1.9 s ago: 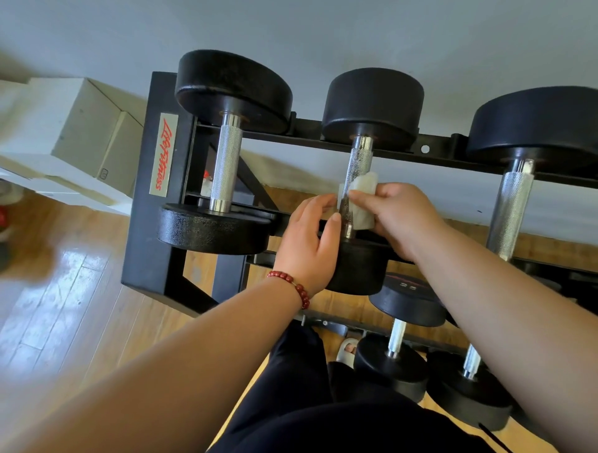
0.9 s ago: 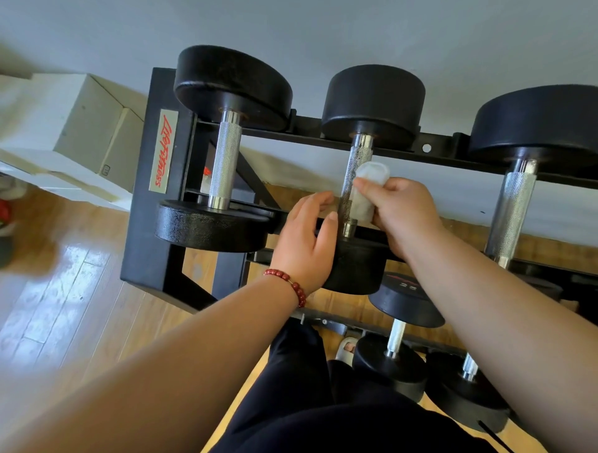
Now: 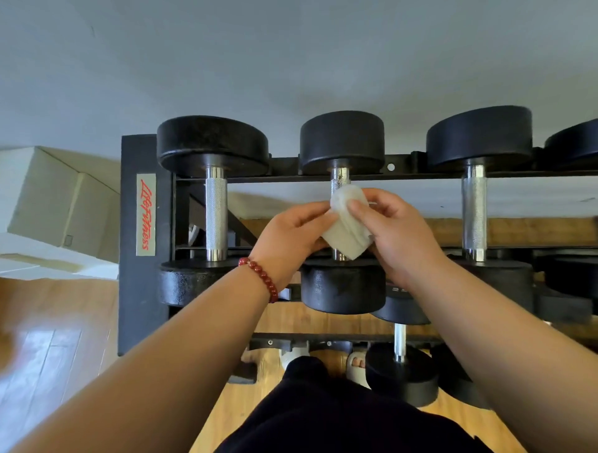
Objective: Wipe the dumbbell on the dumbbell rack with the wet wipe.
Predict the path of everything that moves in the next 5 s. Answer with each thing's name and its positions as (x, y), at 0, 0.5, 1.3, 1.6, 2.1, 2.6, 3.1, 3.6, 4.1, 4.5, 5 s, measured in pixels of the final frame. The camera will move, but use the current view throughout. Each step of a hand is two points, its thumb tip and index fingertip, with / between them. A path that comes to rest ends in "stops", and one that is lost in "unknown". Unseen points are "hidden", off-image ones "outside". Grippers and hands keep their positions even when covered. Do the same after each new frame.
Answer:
white wet wipe: (349, 222) (335, 225) (331, 220) (320, 205) (317, 192) (322, 191) (327, 202) (331, 204) (335, 203) (335, 184) (337, 185)
left hand: (330, 214)/(340, 207) (312, 213)/(322, 209) (312, 202)/(320, 203) (312, 190)/(327, 192) (303, 177)/(306, 166) (325, 188)/(332, 187) (323, 196)/(332, 185) (328, 195)/(334, 194) (334, 192)/(339, 192) (345, 174)/(346, 179) (349, 178)/(347, 189)
right hand: (348, 198)/(344, 193) (352, 197)/(349, 199) (347, 205)/(352, 196) (334, 206)/(327, 192) (352, 226)/(352, 203) (350, 234)/(349, 217) (351, 233)/(349, 220) stops

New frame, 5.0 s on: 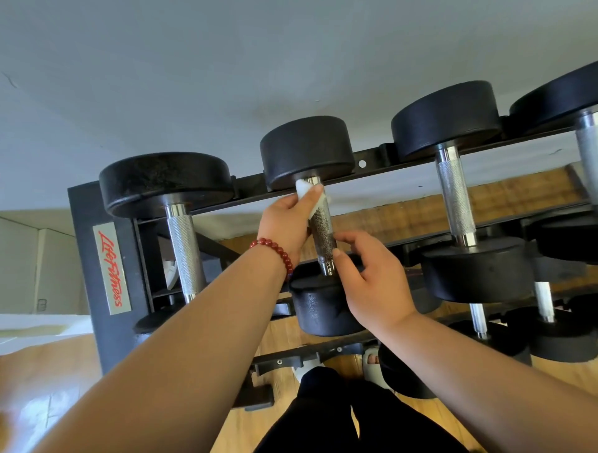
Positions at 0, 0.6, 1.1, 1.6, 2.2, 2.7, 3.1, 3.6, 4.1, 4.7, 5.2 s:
white wet wipe: (310, 195) (316, 214) (307, 193) (307, 201) (314, 229) (322, 235) (321, 257) (321, 257) (323, 262) (314, 254) (323, 249)
left hand: (321, 186)/(322, 197) (325, 194)/(321, 209) (325, 174)/(320, 198) (335, 186)/(326, 213) (345, 223)/(333, 239) (321, 208)/(330, 224) (335, 245)/(328, 260) (341, 249)/(331, 256) (353, 266)/(336, 267) (339, 262)/(323, 239) (306, 257)/(306, 239)
right hand: (337, 249)/(330, 234) (337, 249)/(332, 234) (339, 248)/(331, 237) (336, 250)/(340, 228) (338, 253)/(342, 229) (339, 253)/(340, 232) (340, 254)/(341, 233) (342, 257)/(342, 238) (344, 260)/(344, 241) (325, 253)/(324, 248) (330, 248)/(319, 235)

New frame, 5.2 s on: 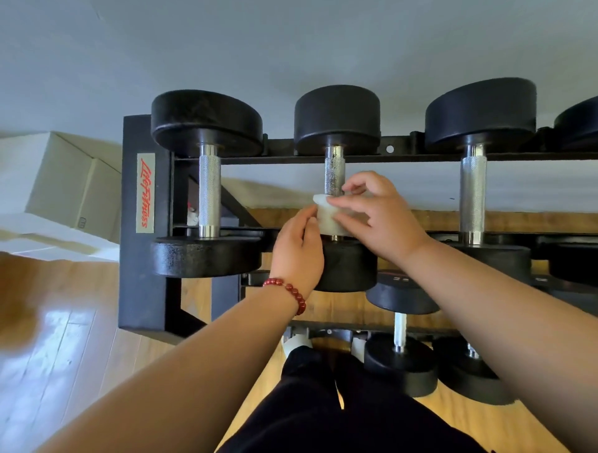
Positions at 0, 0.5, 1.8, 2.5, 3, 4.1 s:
white wet wipe: (329, 214) (326, 216) (323, 219) (322, 220) (323, 187) (317, 114)
left hand: (311, 216)/(316, 202) (302, 219)/(307, 206) (302, 221)/(305, 205) (301, 221)/(303, 203) (300, 220)/(302, 202) (311, 187)/(310, 183)
right hand: (336, 214)/(329, 201) (332, 223)/(316, 207) (348, 220)/(322, 219) (345, 224)/(320, 225) (344, 193)/(321, 186) (337, 123)/(317, 110)

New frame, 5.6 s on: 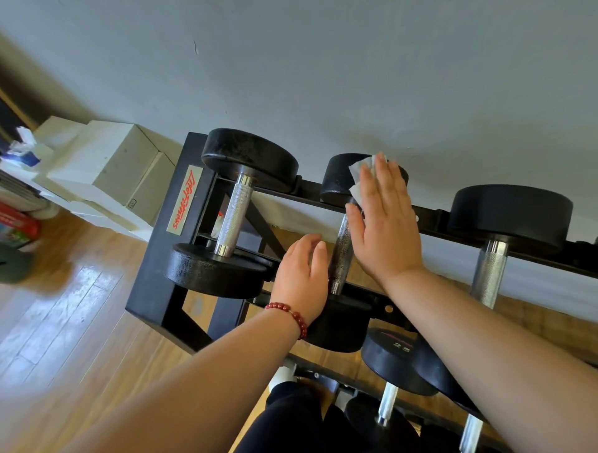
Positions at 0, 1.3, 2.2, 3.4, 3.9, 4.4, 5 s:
white wet wipe: (363, 177) (376, 177) (312, 321) (333, 315) (339, 331) (405, 372) (510, 397)
left hand: (320, 241)/(323, 234) (316, 243)/(324, 237) (289, 304)/(300, 274) (290, 312)/(301, 282) (303, 334)/(308, 286) (363, 372)/(378, 331) (437, 401)/(436, 355)
right hand: (351, 198)/(367, 162) (367, 202)/(382, 163) (325, 354)/(316, 312) (325, 336)/(348, 303) (345, 379)/(344, 331) (417, 426)/(416, 380) (538, 446)/(520, 394)

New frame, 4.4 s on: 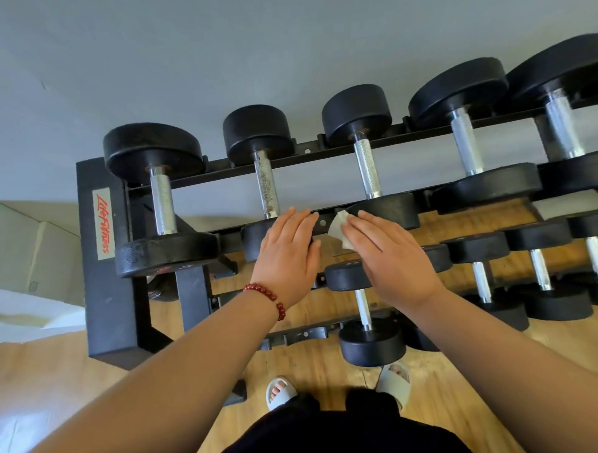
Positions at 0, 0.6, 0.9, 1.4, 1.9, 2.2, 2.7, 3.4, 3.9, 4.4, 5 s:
white wet wipe: (341, 228) (401, 205) (389, 189) (370, 169) (357, 168) (357, 169) (356, 154) (354, 157) (364, 186) (354, 160) (356, 153)
left hand: (315, 239)/(312, 212) (366, 231)/(353, 207) (364, 201)/(353, 183) (369, 175)/(356, 164) (360, 176)/(348, 170) (359, 177)/(345, 172) (361, 180)/(349, 180) (362, 188)/(351, 189) (362, 187)/(352, 190) (362, 184)/(350, 189) (360, 187)/(346, 190)
right hand: (365, 257)/(349, 226) (425, 222)/(404, 201) (411, 203)/(392, 185) (400, 180)/(376, 160) (375, 173)/(351, 161) (382, 162)/(357, 161) (380, 158)/(353, 154) (378, 161)/(350, 159) (384, 176)/(358, 183) (377, 158)/(351, 159) (376, 159)/(352, 155)

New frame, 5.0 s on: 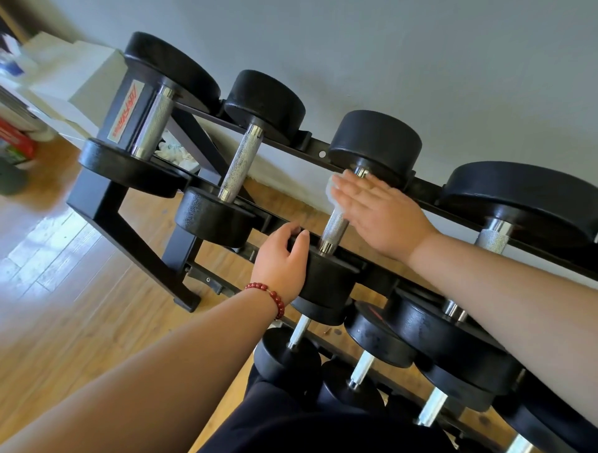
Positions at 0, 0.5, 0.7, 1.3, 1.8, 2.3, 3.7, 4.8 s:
white wet wipe: (335, 191) (341, 201) (343, 200) (351, 200) (345, 208) (352, 201) (342, 210) (335, 222)
right hand: (351, 212)/(334, 189) (338, 202)/(354, 198) (344, 199)/(360, 203) (361, 173)/(345, 194) (338, 193)/(343, 200) (333, 190)/(338, 199) (339, 194)/(340, 188) (330, 210)/(329, 204)

